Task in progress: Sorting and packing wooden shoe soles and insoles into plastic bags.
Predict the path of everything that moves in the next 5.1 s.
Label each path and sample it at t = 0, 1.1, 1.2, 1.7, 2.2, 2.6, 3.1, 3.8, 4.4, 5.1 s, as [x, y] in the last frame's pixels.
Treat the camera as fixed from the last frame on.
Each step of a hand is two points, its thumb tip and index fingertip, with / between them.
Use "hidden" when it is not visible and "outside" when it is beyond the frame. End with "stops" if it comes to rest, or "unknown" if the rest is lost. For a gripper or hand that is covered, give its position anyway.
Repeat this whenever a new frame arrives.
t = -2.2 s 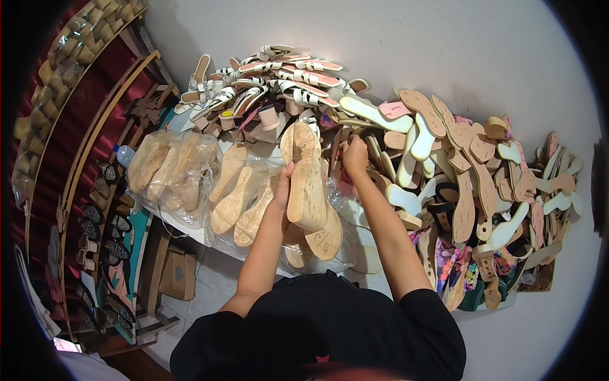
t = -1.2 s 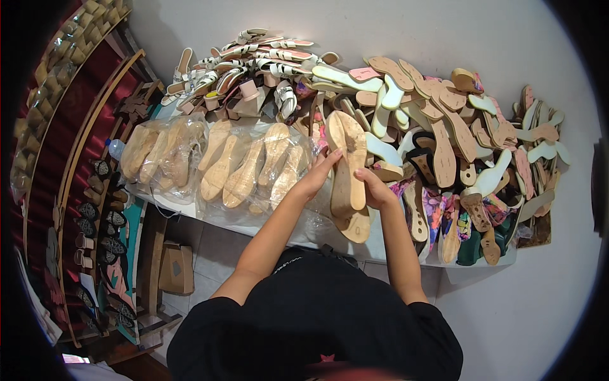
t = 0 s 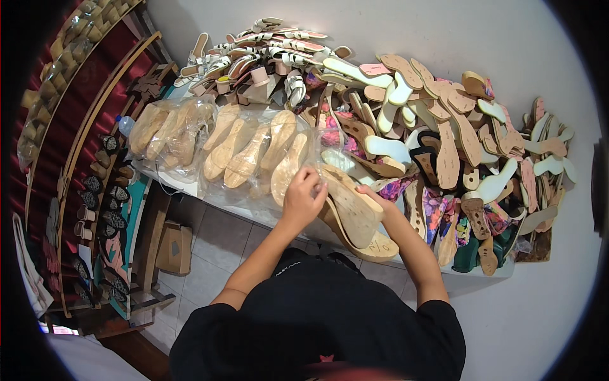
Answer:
stack of wooden wedge soles: [354, 211] [314, 170] [314, 170] [314, 166] [313, 165] [318, 154] stops
clear plastic bag of wooden soles: [259, 155] [265, 160] [265, 160] [265, 160] [267, 161] [270, 161] stops
left hand: [323, 185]/[316, 185] [318, 218]/[321, 214] [304, 221]/[306, 215] [325, 234]/[326, 226] [346, 229]/[347, 221] [339, 246]/[350, 226] [342, 207]/[351, 201] [346, 191]/[342, 166] [338, 202]/[332, 191] [327, 205]/[329, 201]
right hand: [357, 185]/[340, 196] [330, 152]/[313, 156] [332, 152]/[314, 156] [319, 154]/[307, 158] [317, 159]/[313, 161] [346, 174]/[348, 173] [349, 187]/[350, 191] [349, 192]/[348, 195] [349, 187]/[348, 188] [343, 156]/[349, 148]

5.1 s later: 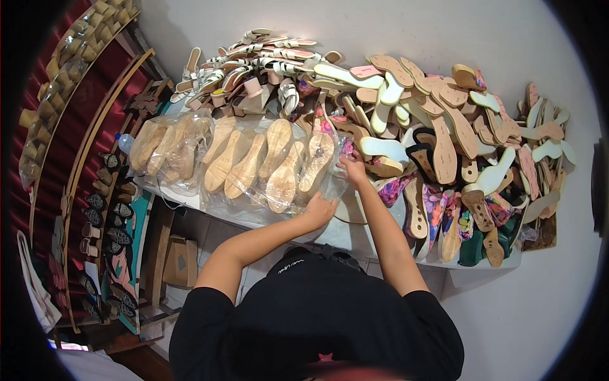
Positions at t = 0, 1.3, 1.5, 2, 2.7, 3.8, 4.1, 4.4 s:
left hand: [328, 210]/[330, 205] [328, 213]/[327, 190] [317, 199]/[308, 168] [311, 190]/[307, 162] [306, 186]/[306, 164] [218, 160]/[210, 155] [215, 159]/[213, 161] [214, 149]/[222, 153]
right hand: [340, 160]/[347, 152] [325, 188]/[323, 179] [326, 186]/[323, 178] [337, 177]/[323, 175] [322, 188]/[315, 181] [310, 177]/[323, 180] [319, 166]/[311, 172] [324, 164]/[315, 168]

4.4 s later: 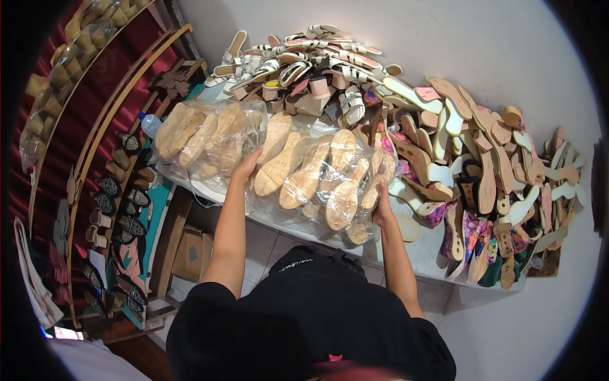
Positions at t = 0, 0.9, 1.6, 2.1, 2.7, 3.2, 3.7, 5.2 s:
stack of wooden wedge soles: [377, 181] [379, 185] [405, 185] [428, 149] [256, 93] [244, 116] [243, 115] hidden
clear plastic bag of wooden soles: [322, 173] [324, 181] [340, 185] [335, 154] [192, 111] [200, 123] stops
left hand: [260, 147]/[265, 152] [268, 166]/[273, 169] [270, 173]/[276, 173] [252, 123]/[267, 128] [143, 100]/[157, 103] [162, 111]/[172, 116] [157, 105]/[168, 110] [187, 115]/[217, 90]
right hand: [381, 180]/[366, 181] [384, 185]/[370, 185] [410, 189]/[393, 183] [445, 145]/[416, 138] [253, 80]/[245, 86] [240, 102]/[238, 111] [245, 107]/[253, 117] [328, 153]/[320, 156]

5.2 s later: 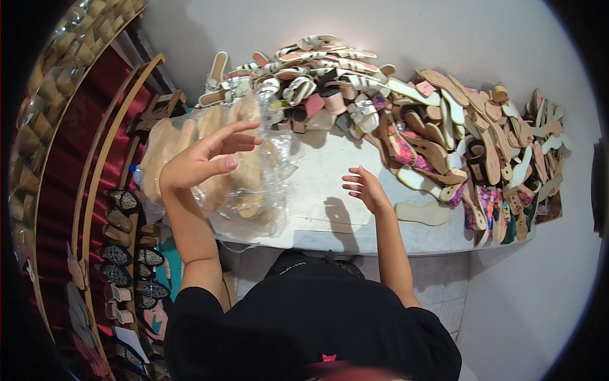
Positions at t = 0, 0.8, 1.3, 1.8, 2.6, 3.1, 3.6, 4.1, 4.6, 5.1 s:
grey-beige insole: [422, 213] [422, 213] [418, 211] [419, 215] [392, 196] [390, 198] [395, 199] [406, 188] [404, 185] [409, 195]
white insole with yellowish edge: [420, 182] [420, 182] [420, 182] [420, 182] [410, 181] [409, 186] [418, 190] [407, 192] [405, 193] [410, 192]
left hand: [236, 163]/[256, 125] [372, 210]/[366, 197] [392, 229]/[396, 209] [398, 228]/[396, 213] [385, 200]/[383, 197] [382, 205]/[383, 197] [386, 200]/[387, 195] [398, 196]/[404, 195] [395, 191]/[404, 191] [389, 185]/[405, 188]
right hand: [360, 167]/[349, 171] [419, 193]/[418, 187] [415, 231]/[435, 209] [425, 223]/[438, 210] [413, 201]/[425, 189] [415, 202]/[427, 189] [417, 211]/[422, 194] [402, 213]/[413, 194] [405, 215]/[416, 196] [407, 212]/[415, 195]

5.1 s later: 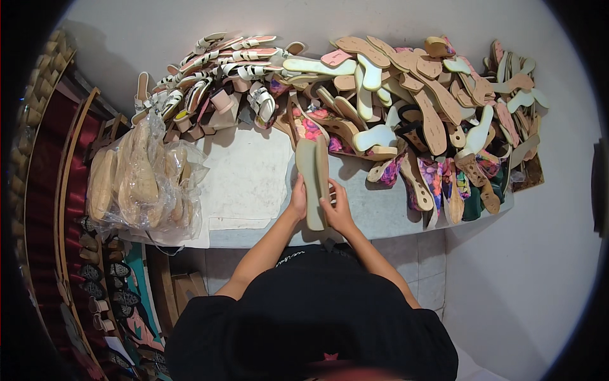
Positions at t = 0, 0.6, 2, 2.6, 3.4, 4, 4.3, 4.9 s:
grey-beige insole: [310, 183] [308, 217] hidden hidden [316, 171] [314, 172] [312, 181] hidden
white insole with yellowish edge: [323, 177] [308, 175] [309, 176] [317, 170] [329, 168] [323, 171] [318, 170] [326, 176]
left hand: [299, 172]/[322, 172] [297, 174]/[317, 172] [291, 157]/[317, 157] [295, 150]/[319, 150] [308, 146]/[319, 139] [313, 152]/[324, 155] [309, 156]/[326, 146] [308, 154]/[306, 147]
right hand: [322, 200]/[330, 180] [314, 199]/[326, 184] [308, 218]/[324, 189] [314, 206]/[331, 199] [334, 193]/[324, 180] [320, 196]/[324, 178] [324, 193]/[331, 176] [332, 203]/[339, 184]

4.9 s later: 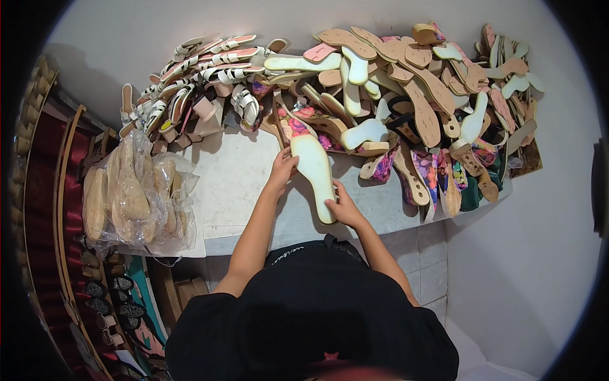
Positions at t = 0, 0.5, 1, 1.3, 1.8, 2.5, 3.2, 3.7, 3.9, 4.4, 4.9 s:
white insole with yellowish edge: [316, 177] [333, 186] [334, 191] [334, 191] [334, 191] [329, 184] [330, 189] stops
white insole with tan underside: [365, 133] [365, 133] [354, 130] [355, 160] [344, 160] [295, 194] stops
white insole with pink printed underside: [300, 64] [300, 64] [300, 64] [300, 64] [300, 64] [300, 64] [300, 64] [299, 70] [299, 73] [317, 64] [320, 74]
pink and grey-beige insole: [320, 52] [320, 52] [320, 52] [320, 52] [320, 52] [320, 52] [320, 52] [322, 52] [323, 52] [360, 42] [371, 45]
left hand: [297, 155]/[295, 148] [343, 140]/[339, 140] [332, 144]/[332, 143] [315, 181]/[315, 173] [314, 196]/[313, 187] [297, 196]/[281, 184] [287, 88]/[282, 76] [288, 81]/[288, 58] [285, 83]/[285, 63] [293, 71]/[297, 62] [317, 107]/[318, 98]
right hand: [325, 203]/[331, 183] [341, 207]/[352, 190] [358, 180]/[365, 170] [363, 160]/[349, 152] [336, 177]/[345, 158] [332, 206]/[348, 185] [341, 103]/[353, 80] [322, 72]/[308, 55] [315, 72]/[306, 59] [376, 49]/[381, 43] [394, 67]/[402, 62]

